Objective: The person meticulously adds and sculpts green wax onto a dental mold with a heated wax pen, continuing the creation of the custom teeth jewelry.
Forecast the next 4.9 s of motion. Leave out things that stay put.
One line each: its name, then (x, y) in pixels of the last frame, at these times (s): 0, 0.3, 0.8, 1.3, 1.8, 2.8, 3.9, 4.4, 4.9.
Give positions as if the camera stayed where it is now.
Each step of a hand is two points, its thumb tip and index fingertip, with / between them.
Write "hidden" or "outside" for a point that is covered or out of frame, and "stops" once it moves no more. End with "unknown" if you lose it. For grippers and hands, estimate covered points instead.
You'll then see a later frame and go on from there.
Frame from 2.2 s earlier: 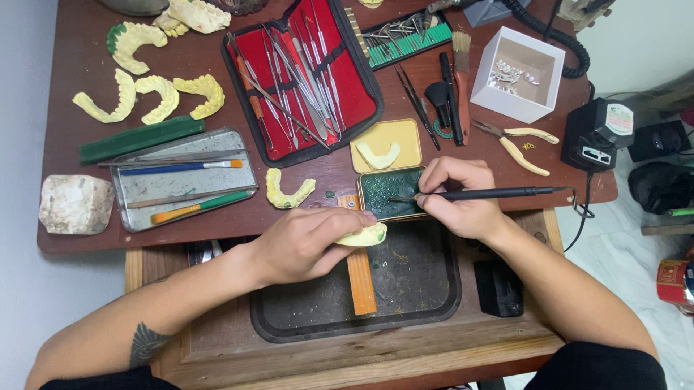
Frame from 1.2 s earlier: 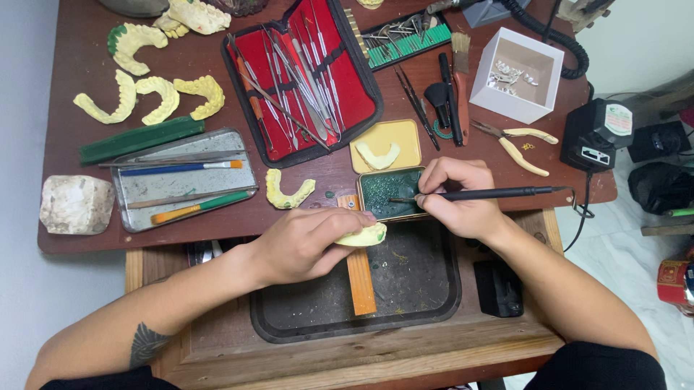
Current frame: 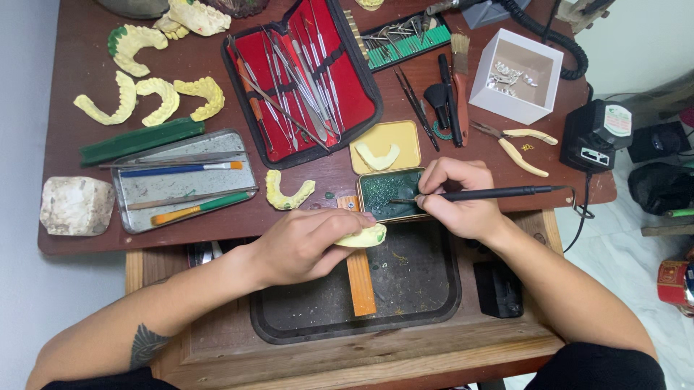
yellow dental mold with one green wax tooth: (362, 236) (362, 237) (366, 255) (364, 264) (366, 270) stops
black electric wax pen: (479, 195) (502, 199) (511, 252) (510, 249) (511, 258) stops
left hand: (360, 245)/(362, 234) (360, 245)/(361, 236) (348, 269)/(354, 253) (349, 276)/(354, 267) (355, 285)/(352, 276) (354, 281)/(354, 280) (354, 283)/(356, 279) (354, 284)/(354, 277) (351, 288)/(354, 278)
right hand: (417, 194)/(424, 198) (439, 195)/(447, 189) (461, 269)/(469, 244) (463, 264)/(470, 247) (466, 279)/(471, 259) (457, 278)/(467, 261) stops

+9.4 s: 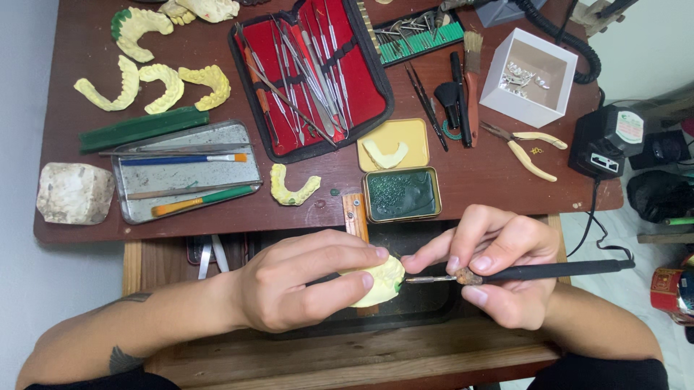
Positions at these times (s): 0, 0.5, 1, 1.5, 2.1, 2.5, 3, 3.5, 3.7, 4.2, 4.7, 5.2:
yellow dental mold with one green wax tooth: (376, 278) (377, 279) (362, 269) (346, 249) (350, 218) (356, 216) (363, 223) (375, 222) stops
black electric wax pen: (519, 272) (521, 272) (537, 246) (521, 209) (499, 201) (489, 202) (486, 195) stops
left hand: (357, 295)/(364, 280) (356, 298)/(365, 281) (367, 285)/(359, 249) (349, 292)/(356, 220) (361, 255)/(352, 191) (364, 259)/(367, 171) (366, 265)/(368, 170) (379, 256)/(386, 184) (380, 256)/(387, 183) (377, 256)/(381, 191) stops
right hand: (472, 286)/(484, 271) (473, 284)/(486, 270) (497, 258)/(507, 237) (474, 217)/(486, 196) (436, 199)/(450, 192) (426, 195)/(440, 193) (429, 194)/(444, 191) (424, 194)/(436, 190) stops

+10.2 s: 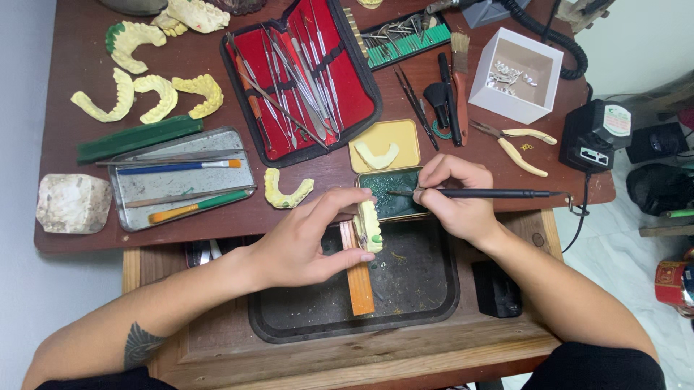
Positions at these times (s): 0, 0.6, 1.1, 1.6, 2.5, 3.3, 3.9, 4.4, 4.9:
yellow dental mold with one green wax tooth: (369, 224) (369, 225) (369, 225) (369, 224) (369, 236) (365, 260) stops
black electric wax pen: (473, 193) (473, 194) (473, 193) (473, 193) (515, 250) (504, 254) stops
left hand: (368, 254)/(369, 191) (369, 254)/(370, 191) (369, 254)/(371, 192) (370, 254)/(370, 191) (371, 274)/(366, 203) (366, 304)/(358, 218) (364, 310)/(360, 218) stops
right hand: (418, 189)/(423, 190) (419, 189)/(423, 189) (418, 190)/(423, 190) (418, 190)/(424, 190) (458, 258)/(471, 239) (450, 270)/(455, 256) stops

